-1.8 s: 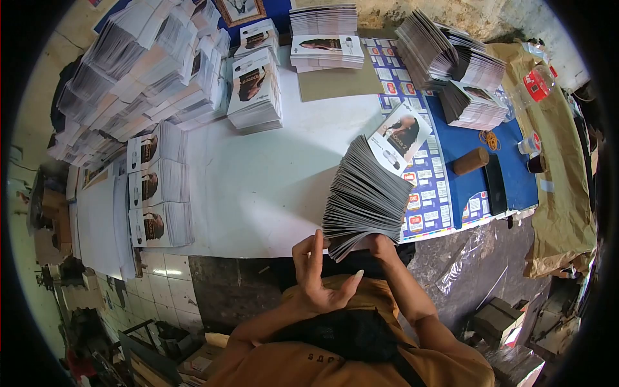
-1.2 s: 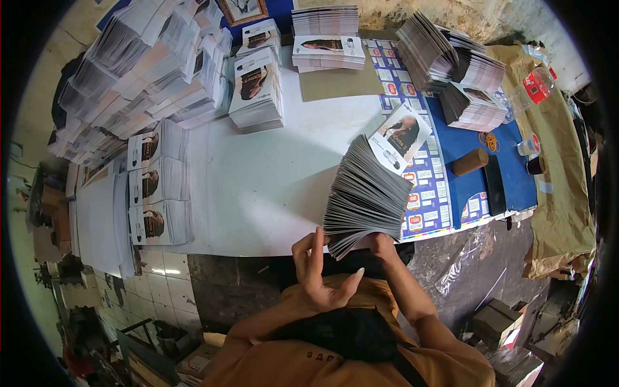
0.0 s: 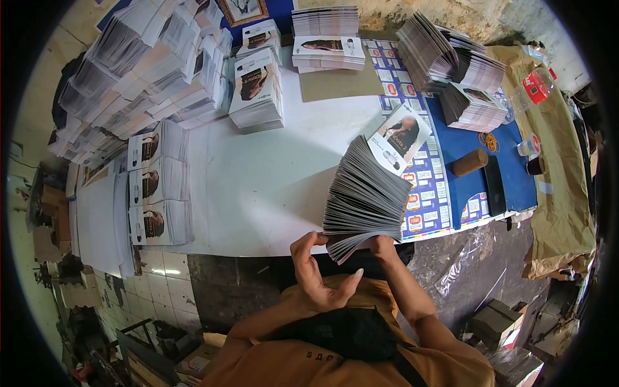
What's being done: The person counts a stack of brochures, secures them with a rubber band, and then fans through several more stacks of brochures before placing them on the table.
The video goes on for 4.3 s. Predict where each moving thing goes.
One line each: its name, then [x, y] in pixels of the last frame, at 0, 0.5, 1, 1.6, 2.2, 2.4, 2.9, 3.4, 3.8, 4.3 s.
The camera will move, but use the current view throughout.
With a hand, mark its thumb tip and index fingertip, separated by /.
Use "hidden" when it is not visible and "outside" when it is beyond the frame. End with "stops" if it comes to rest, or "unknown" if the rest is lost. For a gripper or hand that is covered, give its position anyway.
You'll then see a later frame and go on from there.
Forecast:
fanned stack of brochures: [365, 197] [365, 198] [364, 199] [363, 199] [363, 201] [362, 201] [360, 202] [359, 203] [341, 203] [344, 170]
left hand: [355, 273]/[314, 232] [353, 273]/[316, 236] [353, 273]/[310, 233] [353, 275]/[314, 234] [355, 274]/[313, 232] [354, 276]/[312, 229] [357, 273]/[312, 233] [355, 274]/[316, 241] [349, 259]/[310, 224] [338, 212]/[339, 185]
right hand: [358, 232]/[375, 210] [360, 232]/[377, 206] [359, 228]/[378, 203] [360, 224]/[379, 203] [363, 218]/[380, 200] [361, 217]/[378, 199] [359, 220]/[377, 197] [358, 220]/[376, 198] [353, 222]/[373, 190] [349, 213]/[362, 170]

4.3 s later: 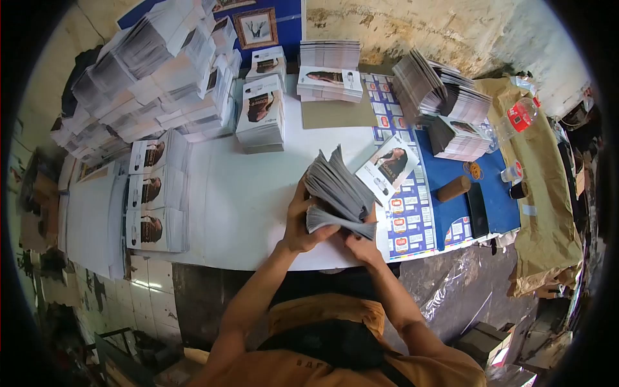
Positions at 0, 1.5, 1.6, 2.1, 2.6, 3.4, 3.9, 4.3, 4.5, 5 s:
fanned stack of brochures: [339, 192] [339, 217] [339, 216] [351, 198] [361, 194] stops
smaller batch of brochures: hidden hidden hidden [349, 243] [337, 247] [339, 263] [341, 267] [343, 263] stops
left hand: [334, 228]/[335, 205] [345, 261]/[319, 240] [345, 261]/[319, 240] [340, 245]/[328, 231] [320, 254]/[312, 233] [325, 274]/[316, 254] [329, 276]/[317, 258] [331, 272]/[318, 246] [332, 275]/[319, 249] [335, 271]/[317, 210]
right hand: [342, 231]/[355, 194] [345, 245]/[358, 213] [345, 245]/[358, 212] [373, 249]/[371, 201] [374, 240]/[380, 193] [348, 232]/[370, 204] [350, 230]/[367, 205] [351, 231]/[360, 211] [351, 232]/[362, 210] [349, 232]/[369, 205]

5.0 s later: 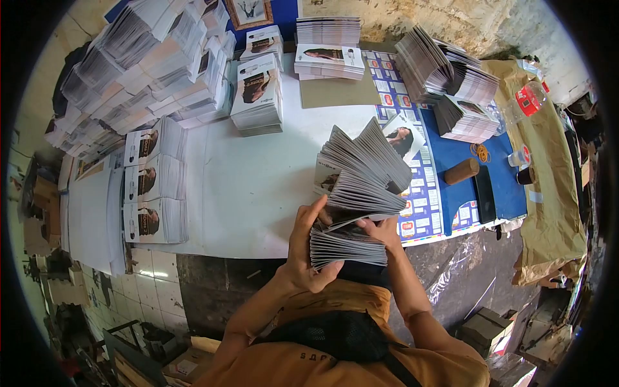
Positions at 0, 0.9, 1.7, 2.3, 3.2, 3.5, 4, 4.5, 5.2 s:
left hand: [339, 261]/[317, 195] [339, 258]/[324, 208] [341, 257]/[325, 209] [341, 258]/[327, 205] [342, 255]/[330, 201] [343, 254]/[327, 191] [343, 256]/[331, 205] [342, 256]/[332, 196] [348, 250]/[324, 215]
right hand: [353, 217]/[373, 188] [352, 219]/[382, 183] [352, 221]/[379, 184] [353, 222]/[380, 180] [352, 222]/[380, 178] stops

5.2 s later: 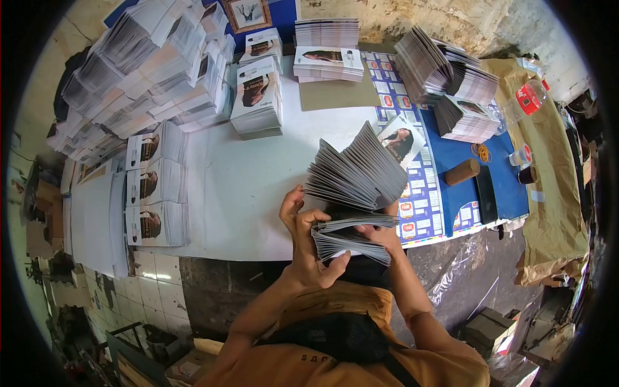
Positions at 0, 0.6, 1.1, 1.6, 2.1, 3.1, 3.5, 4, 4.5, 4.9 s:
fanned stack of brochures: [358, 172] [358, 172] [357, 173] [359, 170] [361, 165] [362, 162] [445, 159] [362, 177] [359, 187] [360, 185]
smaller batch of brochures: [351, 239] [352, 239] [352, 239] [352, 234] [358, 233] [295, 198] [294, 236] [346, 256] stops
left hand: [347, 253]/[323, 218] [346, 251]/[323, 216] [347, 250]/[323, 216] [347, 244]/[322, 216] [355, 251]/[345, 212] [271, 194]/[267, 175] [295, 239]/[287, 224] [343, 268]/[332, 247] stops
right hand: [353, 226]/[377, 177] [353, 226]/[378, 177] [351, 225]/[379, 176] [354, 226]/[377, 178] [373, 229]/[387, 168] [378, 176]/[393, 162] [437, 187]/[446, 176] [359, 216]/[369, 190] [359, 224]/[367, 193] [356, 228]/[366, 194]

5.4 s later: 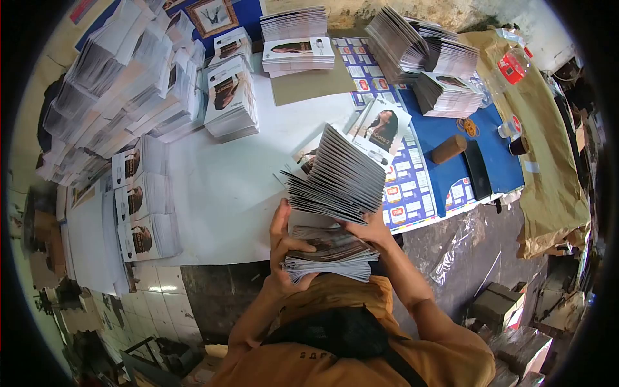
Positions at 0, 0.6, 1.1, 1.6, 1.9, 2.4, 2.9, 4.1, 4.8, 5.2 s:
fanned stack of brochures: [339, 176] [341, 173] [340, 172] [346, 164] [344, 160] [349, 166] [375, 169] [371, 185] stops
smaller batch of brochures: [329, 253] [330, 245] [287, 226] [158, 179] [138, 172] [166, 216] [194, 218] [345, 254] [353, 253] [353, 251]
white brochure with woman on cover: hidden hidden hidden [192, 141] [174, 142] [225, 224] stops
left hand: [325, 265]/[310, 245] [329, 255]/[312, 236] [275, 232]/[269, 214] [127, 198]/[129, 170] [94, 191]/[103, 169] [120, 221]/[123, 202] [156, 217]/[158, 197] [332, 267]/[328, 239] [343, 262]/[332, 244] [344, 257]/[331, 237]
right hand: [338, 225]/[356, 175] [337, 221]/[357, 170] [329, 222]/[352, 168] [334, 206]/[354, 170] [335, 196]/[346, 175] [355, 183]/[353, 171] [374, 186]/[377, 176] [366, 215]/[374, 192] stops

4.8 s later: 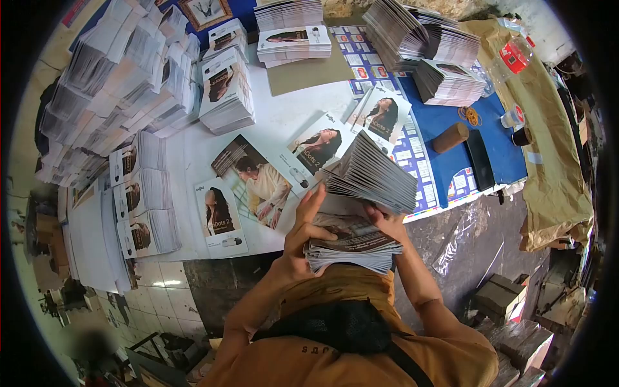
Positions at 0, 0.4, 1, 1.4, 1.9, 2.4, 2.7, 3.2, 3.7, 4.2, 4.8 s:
fanned stack of brochures: [371, 177] [371, 177] [370, 177] [369, 177] [368, 176] [368, 176] [368, 176] [368, 174] [373, 168] [377, 162] [377, 159]
smaller batch of brochures: [352, 246] [351, 244] [348, 233] [350, 230] [350, 229] [350, 229] [350, 229] [350, 225] [353, 216] [361, 218] [360, 224]
left hand: [341, 255]/[330, 236] [342, 250]/[329, 229] [348, 236]/[327, 216] [349, 238]/[320, 195] [350, 236]/[325, 212] [353, 238]/[326, 215] [352, 235]/[325, 216] [350, 236]/[319, 184] [347, 230]/[331, 195] [350, 229]/[338, 196] [355, 236]/[338, 208]
right hand: [366, 211]/[372, 185] [366, 207]/[375, 185] [371, 208]/[374, 180] [375, 209]/[376, 178] [378, 209]/[376, 176] [379, 209]/[377, 174] [381, 210]/[378, 174] [385, 213]/[378, 174] [394, 215]/[380, 171] [411, 204]/[385, 161] [413, 203]/[388, 157]

